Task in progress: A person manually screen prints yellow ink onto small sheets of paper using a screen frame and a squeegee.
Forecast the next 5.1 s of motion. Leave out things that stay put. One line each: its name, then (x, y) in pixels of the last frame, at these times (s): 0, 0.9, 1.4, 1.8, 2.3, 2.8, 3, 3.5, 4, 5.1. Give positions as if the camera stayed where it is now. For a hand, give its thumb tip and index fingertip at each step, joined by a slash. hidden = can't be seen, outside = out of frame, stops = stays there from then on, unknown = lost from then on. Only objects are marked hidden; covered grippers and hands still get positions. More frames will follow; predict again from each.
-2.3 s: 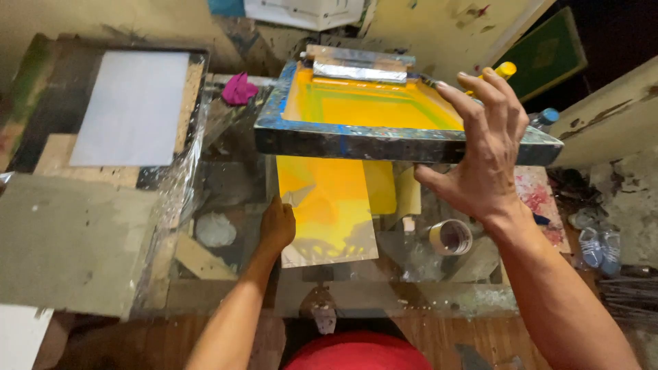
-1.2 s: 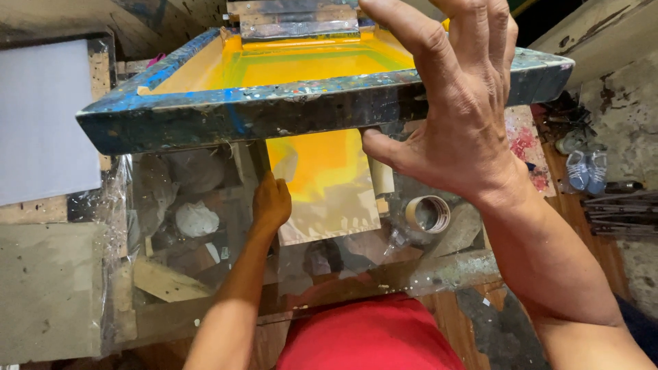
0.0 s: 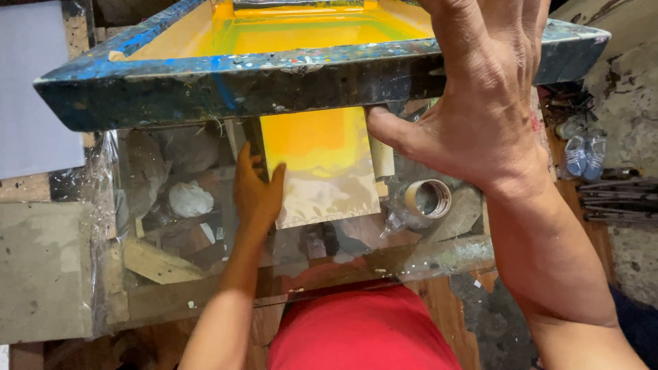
blue screen printing frame with yellow ink: (314, 43) (317, 73) (321, 129) (320, 132) (318, 130) (312, 133) (311, 131) (303, 127) stops
wooden squeegee: (298, 3) (298, 3) (298, 3) (298, 3) (277, 6) (287, 26) (286, 46) (299, 213) (304, 195) (257, 80)
left hand: (281, 165)/(246, 142) (303, 235)/(262, 194) (282, 286)/(258, 264) (295, 276)/(267, 280) (294, 260)/(280, 266) (293, 259)/(283, 255) (291, 261)/(270, 268) (287, 259)/(276, 270) (282, 251)/(280, 263) (287, 260)/(273, 266)
right hand: (377, 102)/outside (380, 127)/(385, 16) (392, 244)/(405, 227) (448, 195)/(449, 188) (310, 40)/outside (315, 47)/(306, 21) (313, 64)/(305, 43) (340, 223)/(318, 200) (342, 214)/(312, 177) (300, 99)/(288, 65)

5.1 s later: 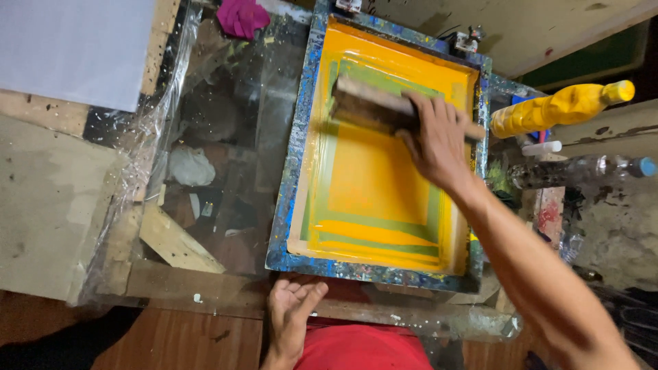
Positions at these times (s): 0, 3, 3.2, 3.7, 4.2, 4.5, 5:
blue screen printing frame with yellow ink: (386, 152) hidden (409, 161) (394, 152) (385, 149) (385, 144) (383, 143)
wooden squeegee: (401, 110) hidden (452, 253) (405, 224) (403, 136) (385, 227) (382, 196)
left hand: (322, 283)/(304, 283) (153, 305)/(123, 272) (339, 321)/(321, 285) (323, 298)/(297, 303) (314, 282)/(300, 294) (307, 270)/(304, 275) (308, 267)/(303, 274)

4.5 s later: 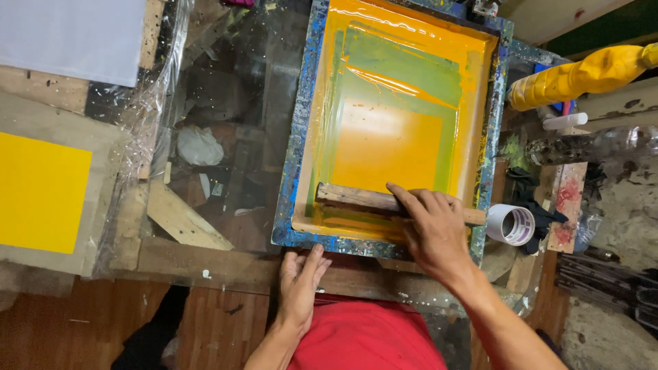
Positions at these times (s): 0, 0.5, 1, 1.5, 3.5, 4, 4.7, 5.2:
blue screen printing frame with yellow ink: (396, 118) (394, 118) (391, 124) (415, 113) hidden (447, 96) (399, 129) (398, 132)
wooden squeegee: (396, 205) (394, 175) (402, 76) (447, 176) hidden (541, 169) (440, 22) (419, 81)
clear sheet with yellow square print: hidden hidden hidden hidden (256, 144) (116, 166) (57, 248) hidden
left hand: (317, 249)/(313, 254) (317, 247)/(312, 253) (321, 250)/(313, 244) (345, 284)/(326, 251) (157, 206)/(137, 191) (180, 260)/(141, 237) (334, 257)/(310, 260) (335, 261)/(314, 265)
right hand: (401, 222)/(390, 187) (394, 197)/(383, 162) (396, 100)/(396, 55) (476, 181)/(478, 155) unknown

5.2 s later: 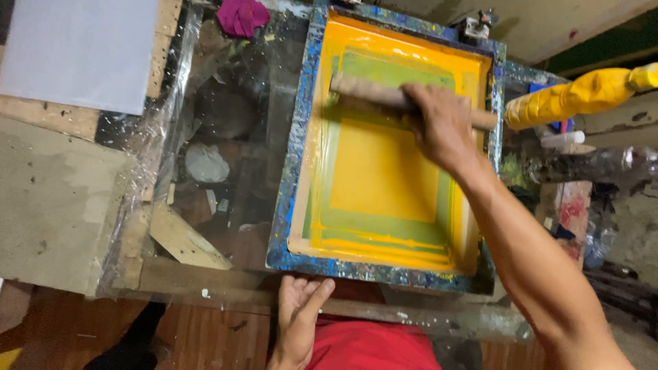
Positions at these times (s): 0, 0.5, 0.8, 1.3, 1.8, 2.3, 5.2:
blue screen printing frame with yellow ink: (389, 152) (388, 148) (386, 149) (386, 148) (386, 142) (382, 143) (449, 111)
wooden squeegee: (407, 103) (398, 258) (395, 249) (404, 90) (387, 211) (387, 181) (548, 62)
left hand: (327, 280)/(306, 284) (321, 279)/(309, 272) (320, 281)/(303, 284) (311, 268)/(307, 254) (311, 261)/(304, 260) (313, 261)/(305, 255) (74, 264)/(47, 263)
right hand: (406, 115)/(402, 93) (406, 271)/(392, 245) (406, 258)/(388, 231) (405, 107)/(395, 82) (391, 232)/(375, 195) (389, 197)/(376, 164) (600, 144)/(574, 181)

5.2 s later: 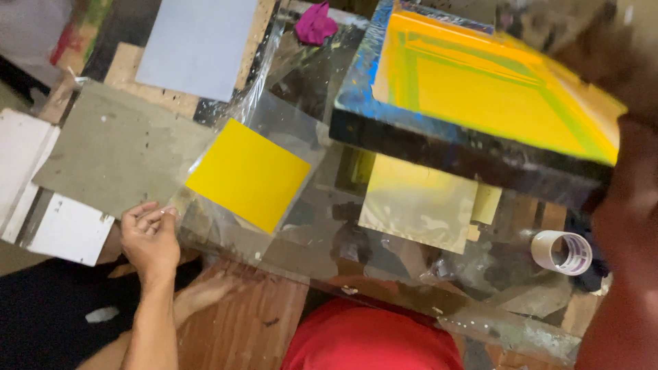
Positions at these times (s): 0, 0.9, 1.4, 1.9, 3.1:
blue screen printing frame with yellow ink: (493, 98) (439, 148) (437, 141) (437, 144) (432, 139)
wooden squeegee: (586, 51) (467, 78) (446, 171) (432, 234) (432, 197)
clear sheet with yellow square print: (249, 176) (148, 226) hidden hidden hidden
left hand: (169, 211)/(153, 206) (366, 260)/(350, 245) (365, 256)/(348, 249) (368, 257)/(351, 239) (355, 241)/(346, 241)
right hand: (639, 121)/(616, 160) (463, 90)/(460, 62) (442, 178)/(435, 153) (437, 243)/(424, 221) (426, 210)/(423, 178)

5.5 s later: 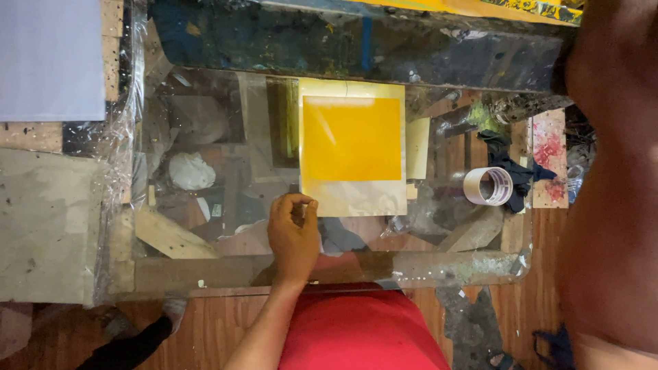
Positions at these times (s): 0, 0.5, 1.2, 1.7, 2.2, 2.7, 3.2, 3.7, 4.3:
blue screen printing frame with yellow ink: hidden hidden (354, 93) (360, 118) (354, 116) (352, 109) stops
wooden squeegee: hidden hidden (416, 162) (373, 30) (358, 32) (369, 194) (366, 153) (361, 104) (359, 172)
clear sheet with yellow square print: (352, 142) (263, 171) (55, 243) hidden hidden hidden hidden hidden hidden
left hand: (312, 204)/(311, 202) (178, 223)/(169, 223) (281, 270)/(246, 233) (311, 257)/(289, 265) (310, 256)/(290, 264) (309, 251)/(290, 259) (311, 249)/(292, 254) (298, 241)/(295, 248) (299, 240)/(296, 242)

